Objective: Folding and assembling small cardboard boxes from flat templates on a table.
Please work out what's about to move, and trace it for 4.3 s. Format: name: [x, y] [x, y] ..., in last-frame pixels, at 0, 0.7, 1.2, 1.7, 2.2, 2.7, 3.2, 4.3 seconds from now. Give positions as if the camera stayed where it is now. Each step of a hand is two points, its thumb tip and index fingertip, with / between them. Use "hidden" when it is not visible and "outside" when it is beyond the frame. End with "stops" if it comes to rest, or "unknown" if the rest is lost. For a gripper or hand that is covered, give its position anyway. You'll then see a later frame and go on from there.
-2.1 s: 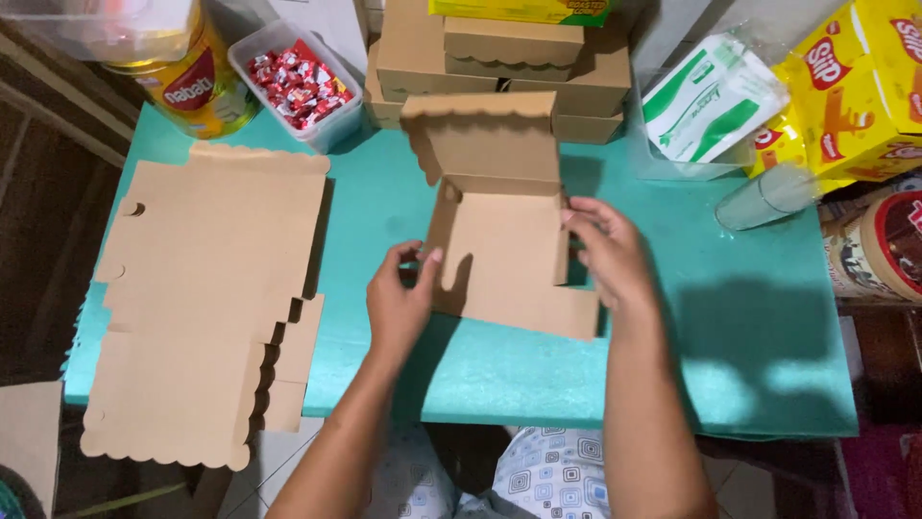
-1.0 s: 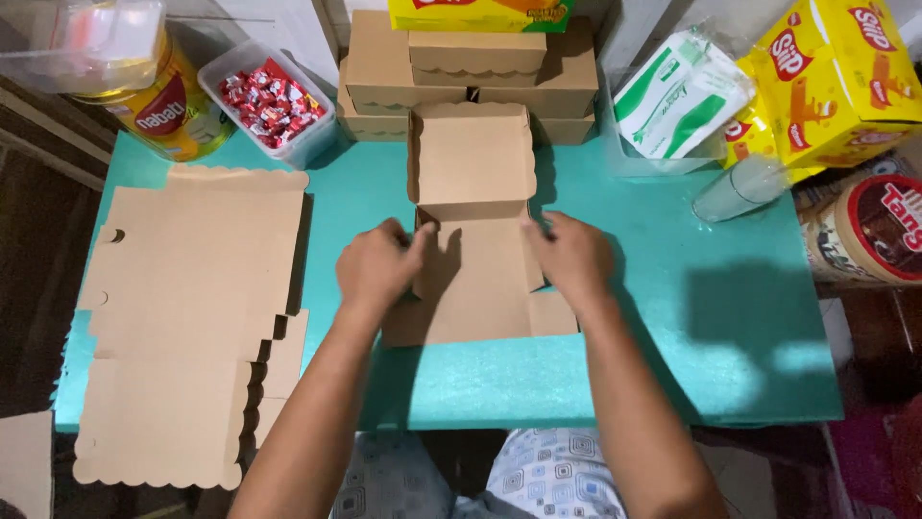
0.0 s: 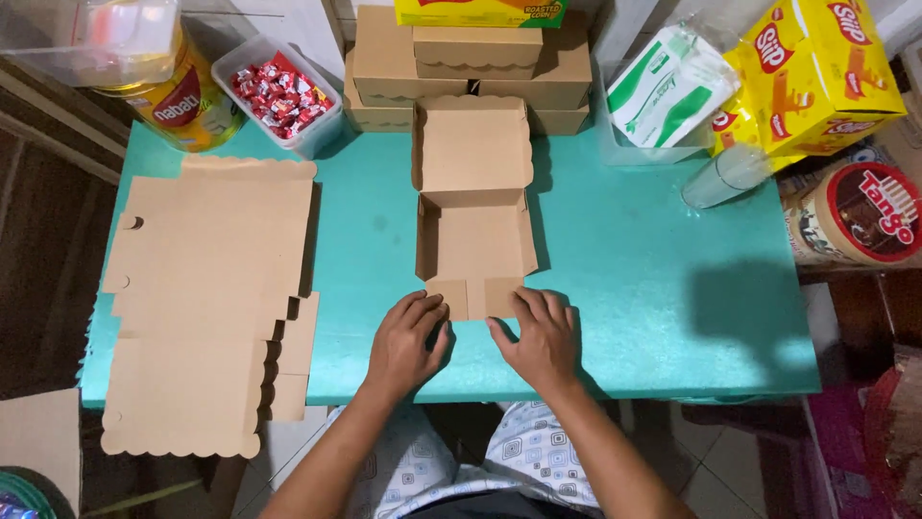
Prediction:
small brown cardboard box with scalloped lid: [473, 213] [476, 201] [473, 192] [473, 190] [472, 193] [457, 197] [454, 231] [450, 240]
left hand: [446, 323]/[446, 307] [437, 284]/[420, 271] [424, 245]/[410, 240] [427, 246]/[416, 248] [412, 249]/[415, 261] [407, 266]/[417, 264] [419, 306]/[423, 308] [437, 325]/[416, 310]
right hand: [490, 320]/[511, 300] [530, 276]/[553, 261] [525, 231]/[536, 230] [471, 266]/[474, 262] [420, 268]/[429, 262] [452, 266]/[446, 269] [462, 302]/[455, 309] [445, 320]/[440, 314]

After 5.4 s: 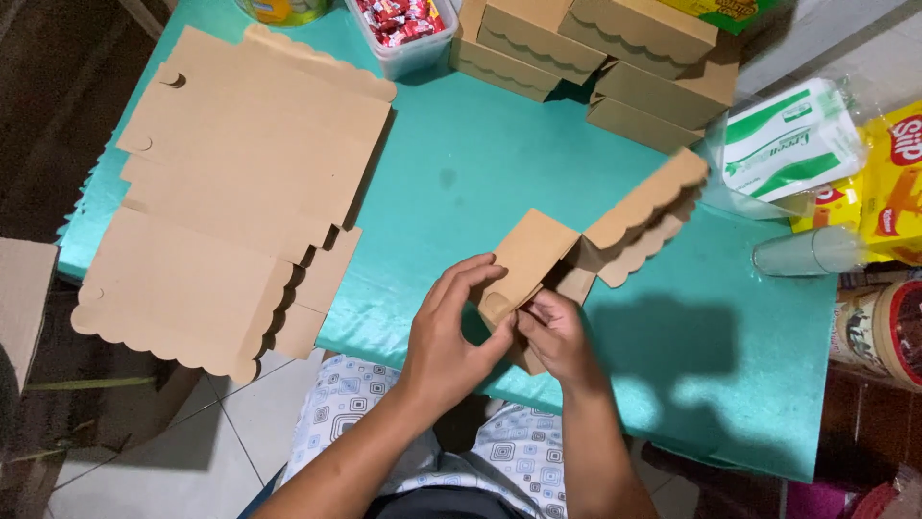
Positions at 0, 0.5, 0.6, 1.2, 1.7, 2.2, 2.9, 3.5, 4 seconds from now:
small brown cardboard box with scalloped lid: [569, 255] [561, 252] [556, 251] [551, 244] [550, 237] [525, 239] [534, 237] [562, 242] [557, 254]
left hand: [507, 318]/[500, 270] [510, 324]/[495, 278] [507, 323]/[491, 281] [506, 324]/[484, 282] [491, 317]/[472, 277] [463, 298]/[445, 275] [565, 344]/[553, 338] [583, 327]/[585, 335] [584, 315]/[589, 329]
right hand: [509, 312]/[500, 292] [505, 310]/[498, 284] [495, 312]/[493, 280] [502, 307]/[503, 323] [493, 300]/[489, 312] [611, 317]/[609, 302] [569, 324]/[569, 319] [616, 314]/[617, 313] [629, 302]/[625, 310]

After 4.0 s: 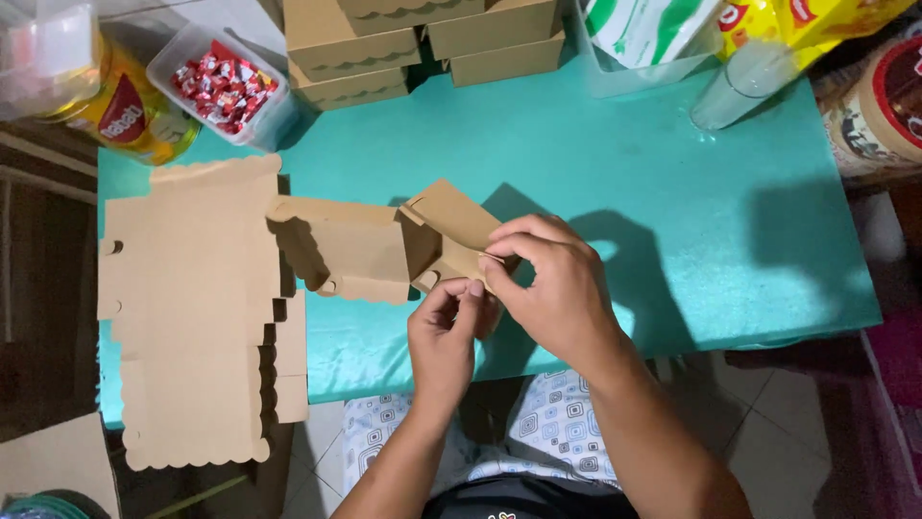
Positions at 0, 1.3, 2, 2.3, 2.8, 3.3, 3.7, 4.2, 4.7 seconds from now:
small brown cardboard box with scalloped lid: [411, 245] [404, 258] [404, 263] stops
left hand: [479, 283]/[491, 293] [479, 298]/[490, 304] [471, 294]/[481, 299] [472, 291]/[483, 298] [472, 293]/[473, 313] [472, 300]/[478, 321] stops
right hand: [490, 256]/[491, 266] [489, 278]/[485, 280] [486, 285]/[481, 284] [489, 290]/[485, 292] [482, 311]/[483, 302] [479, 317]/[483, 299] [479, 315]/[482, 299] [478, 315]/[479, 285] [477, 314]/[476, 278]

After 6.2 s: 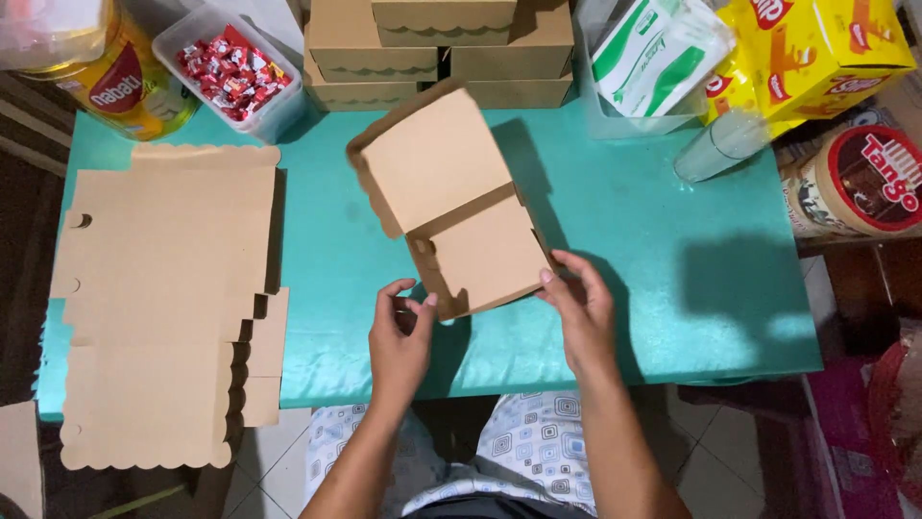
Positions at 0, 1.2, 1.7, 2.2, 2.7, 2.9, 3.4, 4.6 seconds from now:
small brown cardboard box with scalloped lid: [458, 212] [466, 222] [464, 215] [456, 181] [457, 226] [463, 240] stops
left hand: [431, 300]/[415, 287] [411, 244]/[396, 224] [385, 134]/[375, 141] [387, 107]/[376, 66] [371, 220]/[385, 187] [385, 248]/[396, 227] [399, 293]/[404, 268] [416, 284]/[392, 250]
right hand: [541, 272]/[553, 251] [521, 241]/[529, 235] [523, 133]/[531, 136] [523, 107]/[523, 73] [543, 204]/[526, 163] [550, 227]/[531, 195] [531, 277]/[521, 250] [532, 265]/[554, 231]

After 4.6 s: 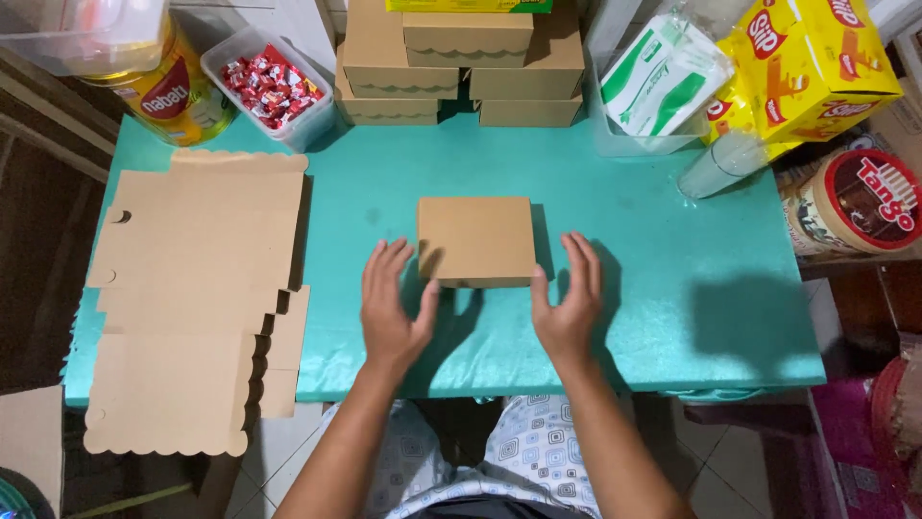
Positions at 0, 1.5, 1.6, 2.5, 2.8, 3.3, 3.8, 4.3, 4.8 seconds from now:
small brown cardboard box with scalloped lid: [475, 241] [439, 221] [435, 220] [452, 226] [463, 229] [496, 227] [478, 223] [468, 227] [476, 229]
left hand: [433, 281]/[412, 249] [389, 271]/[384, 251] [388, 273]/[388, 253] [391, 276]/[377, 247] [399, 277]/[385, 246] [532, 304]/[525, 268] [497, 302]/[490, 266] [417, 260]/[404, 251] [406, 262]/[409, 256]
right hand: [541, 268]/[563, 237] [462, 259]/[481, 224] [438, 268]/[456, 238] [518, 268]/[537, 227] [526, 269]/[540, 230] [529, 258]/[513, 239] [545, 263]/[531, 239] [521, 262]/[540, 232] [493, 269]/[520, 256]

